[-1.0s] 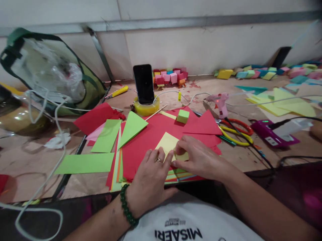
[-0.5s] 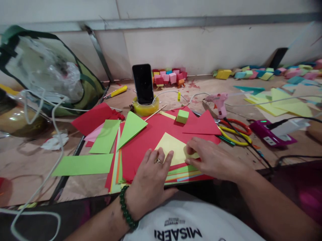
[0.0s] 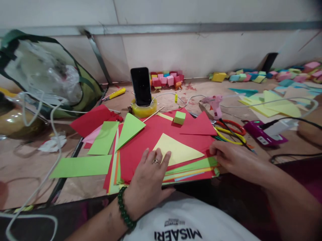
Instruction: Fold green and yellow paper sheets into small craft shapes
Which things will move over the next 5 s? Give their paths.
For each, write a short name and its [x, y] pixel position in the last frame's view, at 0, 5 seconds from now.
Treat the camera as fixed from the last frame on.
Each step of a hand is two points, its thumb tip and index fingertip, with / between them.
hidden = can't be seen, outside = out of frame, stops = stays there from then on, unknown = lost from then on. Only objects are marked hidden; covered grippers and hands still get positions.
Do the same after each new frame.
pale yellow square paper sheet: [172, 151] [157, 144]

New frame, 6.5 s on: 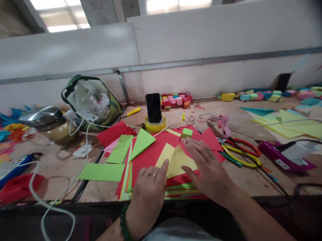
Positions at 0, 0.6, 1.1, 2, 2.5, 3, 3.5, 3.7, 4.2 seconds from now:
pale yellow square paper sheet: [174, 162] [176, 175] [175, 164] [176, 161] [176, 164] [177, 164] [171, 167] [171, 167] [176, 165]
left hand: [162, 178]/[168, 161] [156, 195]/[172, 181] [158, 165]/[154, 173] [159, 161]/[153, 150] [154, 156]/[154, 160] [152, 156]/[152, 160] [153, 157]/[153, 161] [153, 158]/[153, 162] [153, 157]/[151, 160]
right hand: [187, 163]/[183, 143] [203, 184]/[192, 185] [191, 161]/[199, 167] [188, 160]/[192, 158] [184, 161]/[187, 161] [184, 158]/[188, 161] [189, 155]/[187, 158] stops

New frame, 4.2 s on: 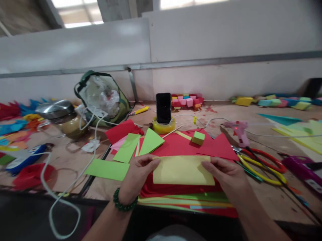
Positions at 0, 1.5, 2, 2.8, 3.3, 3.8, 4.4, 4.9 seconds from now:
left hand: [161, 161]/[159, 163] [159, 162]/[159, 166] [163, 172]/[177, 173] [164, 188]/[176, 190] [165, 188]/[176, 190] [147, 196]/[162, 187] [142, 199]/[159, 190] [167, 181]/[158, 154]
right hand: [201, 162]/[200, 166] [194, 162]/[199, 170] [194, 165]/[185, 159] [188, 191]/[183, 195] [210, 192]/[200, 196] [211, 188]/[201, 193] [224, 190]/[208, 190] [211, 177]/[201, 170]

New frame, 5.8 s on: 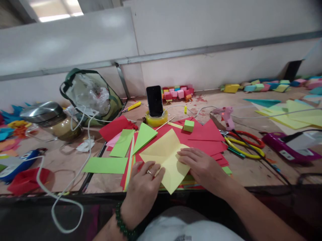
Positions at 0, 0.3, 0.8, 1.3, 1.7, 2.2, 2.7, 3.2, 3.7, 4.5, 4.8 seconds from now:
pale yellow square paper sheet: [169, 159] [170, 157] [174, 160] [177, 163] [183, 161] [183, 164] [181, 166] [181, 165] [183, 165] [179, 166] [177, 164]
left hand: [161, 174]/[167, 170] [159, 175]/[166, 167] [157, 176]/[168, 166] [160, 173]/[157, 174] [159, 160]/[156, 167] [161, 159]/[157, 166] [168, 156]/[165, 156] [163, 155]/[152, 167] [162, 155]/[147, 168] [159, 157]/[148, 170] [157, 154]/[146, 167]
right hand: [191, 162]/[178, 162] [192, 168]/[179, 170] [195, 170]/[180, 170] [195, 175]/[193, 176] [197, 160]/[197, 162] [193, 161]/[197, 154] [192, 162]/[197, 165] [194, 157]/[197, 155] [194, 154]/[195, 147] [193, 151]/[194, 144] [188, 148]/[190, 142]

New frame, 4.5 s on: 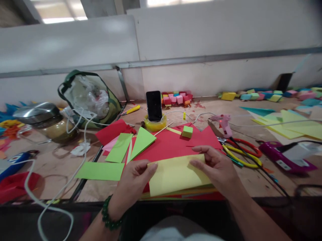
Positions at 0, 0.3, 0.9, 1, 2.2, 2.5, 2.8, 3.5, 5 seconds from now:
pale yellow square paper sheet: [177, 174] [174, 173] [168, 164] [168, 164] [171, 164] [172, 164] [169, 165] [169, 165] [179, 168]
left hand: [157, 164]/[145, 178] [154, 161]/[142, 175] [154, 157]/[149, 157] [156, 160]/[161, 156] [145, 173]/[166, 179] [164, 182]/[174, 181] [138, 187]/[155, 182] [156, 173]/[148, 150] [156, 170]/[154, 149]
right hand: [191, 159]/[192, 151] [186, 156]/[188, 149] [177, 154]/[178, 145] [177, 153]/[176, 145] [194, 179]/[187, 184] [193, 178]/[188, 183] [201, 178]/[190, 180] [206, 175]/[194, 179] [198, 173]/[197, 155]

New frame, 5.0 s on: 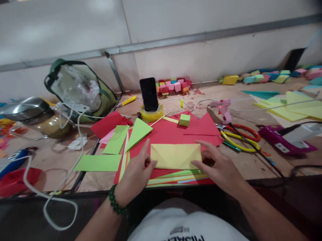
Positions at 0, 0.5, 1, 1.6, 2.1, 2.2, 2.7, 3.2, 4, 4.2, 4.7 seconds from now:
pale yellow square paper sheet: [176, 156] [173, 154] [172, 154] [170, 157] [166, 161] [166, 160] [172, 157] [173, 152] [181, 156] [175, 153] [167, 149]
left hand: [153, 159]/[150, 139] [157, 175]/[171, 167] [157, 164]/[156, 150] [159, 159]/[152, 135] [152, 175]/[163, 165] [149, 170]/[158, 166] [142, 172]/[159, 157] [162, 167]/[173, 161] [154, 164]/[166, 169] [144, 159]/[157, 158] [167, 184]/[166, 167]
right hand: [195, 160]/[195, 142] [194, 172]/[184, 173] [192, 166]/[179, 163] [175, 155]/[173, 139] [188, 158]/[174, 159] [189, 161]/[173, 155] [191, 168]/[185, 166] [187, 160]/[177, 156] [208, 158]/[226, 130] [201, 163]/[186, 165] [189, 169]/[179, 168]

